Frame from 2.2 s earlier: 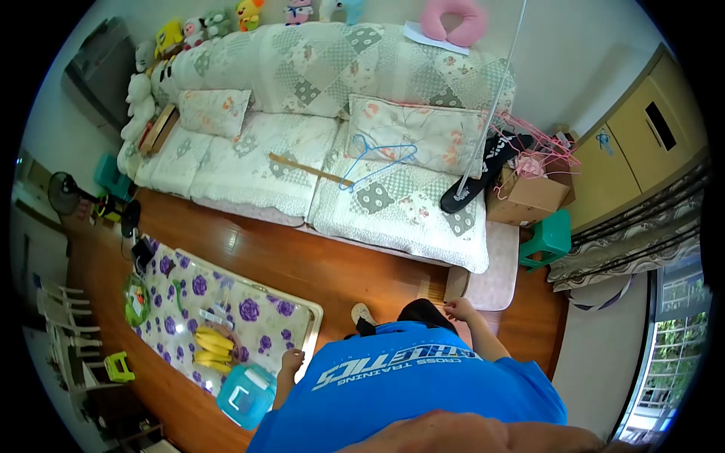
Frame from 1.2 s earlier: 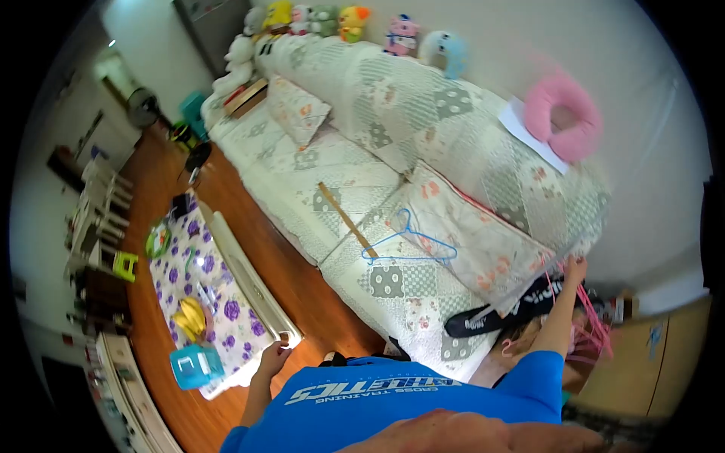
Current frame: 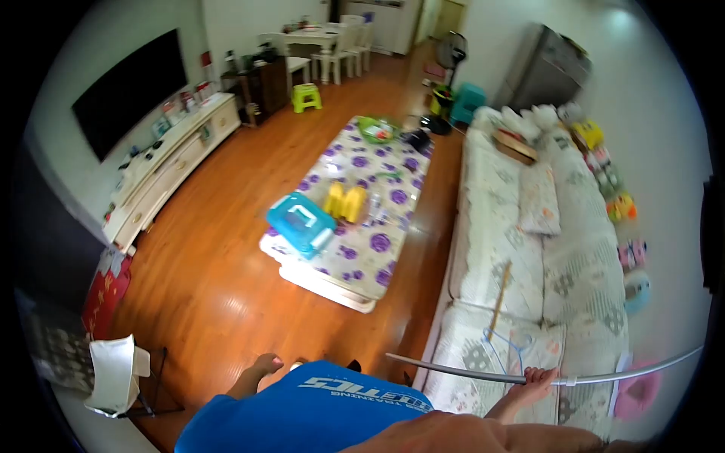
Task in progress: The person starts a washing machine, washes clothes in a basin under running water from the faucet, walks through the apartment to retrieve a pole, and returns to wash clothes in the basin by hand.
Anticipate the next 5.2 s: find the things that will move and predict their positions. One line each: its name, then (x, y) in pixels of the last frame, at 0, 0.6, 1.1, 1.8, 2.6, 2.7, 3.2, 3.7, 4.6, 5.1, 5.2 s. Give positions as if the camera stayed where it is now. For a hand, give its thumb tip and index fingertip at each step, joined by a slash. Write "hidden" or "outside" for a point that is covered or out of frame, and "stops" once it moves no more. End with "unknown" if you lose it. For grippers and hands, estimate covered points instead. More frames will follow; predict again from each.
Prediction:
long gray clothes pole with white fork: (561, 382) (358, 206) (261, 141) (239, 117) (287, 84) (294, 79) (322, 70) (352, 59) (387, 52) (400, 46) (401, 45)
left hand: (283, 364)/(279, 362) (217, 359)/(217, 362) (175, 328)/(177, 332) (153, 179)/(153, 183) (183, 175)/(182, 180) (189, 171)/(186, 174) (267, 88)/(267, 90) (266, 99)/(264, 101) (324, 61)/(323, 62) stops
right hand: (559, 366)/(544, 379) (301, 185)/(300, 200) (230, 130)/(227, 139) (217, 104)/(215, 110) (272, 67)/(269, 72) (278, 63)/(276, 68) (309, 54)/(307, 58) (340, 44)/(339, 47) (381, 41)/(378, 43) (392, 38)/(390, 39) (393, 37)/(391, 38)

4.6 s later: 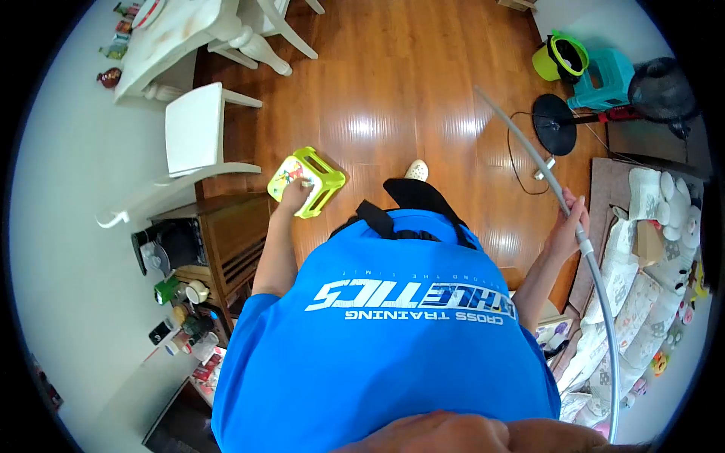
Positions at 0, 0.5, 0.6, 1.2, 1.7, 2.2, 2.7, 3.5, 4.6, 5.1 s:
long gray clothes pole with white fork: (581, 237) (568, 29) (556, 3) outside hidden hidden hidden hidden hidden hidden
left hand: (312, 185)/(308, 182) (314, 170)/(312, 176) (305, 137)/(302, 139) outside outside outside outside unknown
right hand: (581, 203)/(568, 202) (548, 9)/(540, 13) outside outside unknown

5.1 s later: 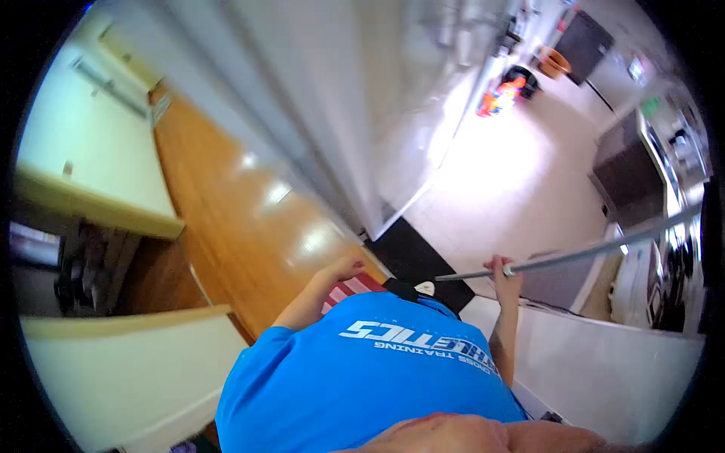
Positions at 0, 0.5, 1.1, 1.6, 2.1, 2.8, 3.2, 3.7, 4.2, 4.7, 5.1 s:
long gray clothes pole with white fork: (510, 270) (570, 216) (609, 171) (621, 129) (622, 107) (626, 90) (620, 72) (621, 65) (622, 55) (624, 49) (628, 55)
left hand: (365, 270)/(362, 268) (385, 256)/(379, 260) (495, 131)/(491, 133) (498, 110)/(493, 111) (526, 74)/(523, 75) (553, 66)/(549, 67) (560, 62)/(557, 63) (595, 49)/(594, 51) (624, 53)/(625, 54) (625, 52)/(625, 53) (628, 58)/(628, 58)
right hand: (495, 257)/(491, 263) (557, 206)/(553, 216) (601, 162)/(598, 169) (614, 123)/(612, 129) (617, 103)/(616, 107) (622, 86)/(620, 89) (616, 69)/(614, 72) (617, 62)/(615, 64) (614, 57)/(614, 57) (624, 73)/(624, 76) (633, 89)/(633, 91)

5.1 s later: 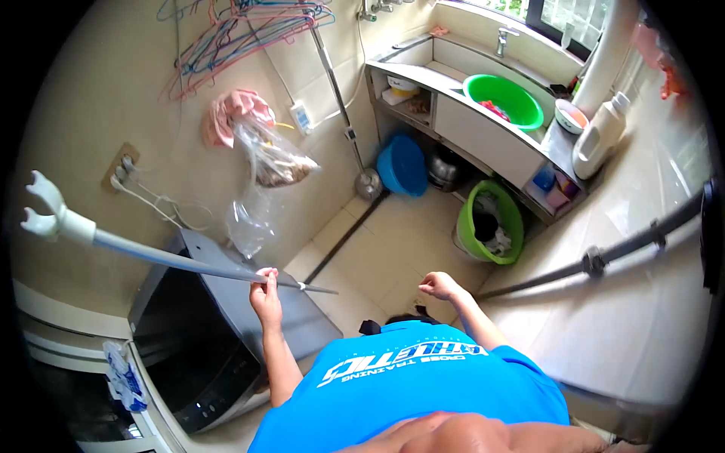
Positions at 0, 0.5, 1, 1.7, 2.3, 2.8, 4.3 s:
long gray clothes pole with white fork: (256, 277) (244, 200) (235, 199) (229, 184) (229, 184) hidden hidden
left hand: (270, 274)/(271, 270) (258, 202)/(258, 202) (244, 201)/(245, 204) (244, 160)/(229, 158) (370, 103)/(368, 94) (430, 89)/(433, 82) (492, 85)/(486, 90)
right hand: (420, 287)/(423, 285) (465, 268)/(466, 275) (462, 277)/(463, 283) (438, 257)/(440, 261) (488, 149)/(487, 149) (513, 112)/(517, 117) (517, 114)/(524, 118)

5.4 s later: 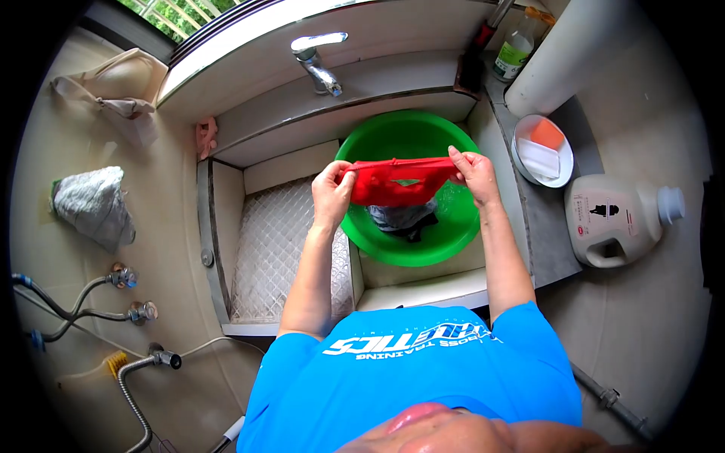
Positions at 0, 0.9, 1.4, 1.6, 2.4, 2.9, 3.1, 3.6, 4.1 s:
red underwear: (399, 179) (370, 200) (279, 198) (272, 227) (298, 252) (289, 250) (283, 250) (266, 235) (309, 239)
left hand: (353, 171)/(353, 170) (330, 202)/(334, 197) (210, 201)/(204, 195) (231, 253)/(226, 243) (254, 264)/(253, 265) (308, 230)/(305, 230) (265, 236)/(265, 230) (211, 228)/(214, 221) (268, 266)/(266, 267)
right hand: (451, 151)/(453, 169) (396, 169)/(394, 166) (335, 160)/(317, 150) (316, 249)/(310, 244) (330, 259)/(335, 250) (328, 274)/(325, 258) (320, 235)/(323, 220) (274, 204)/(283, 214) (344, 263)/(343, 258)

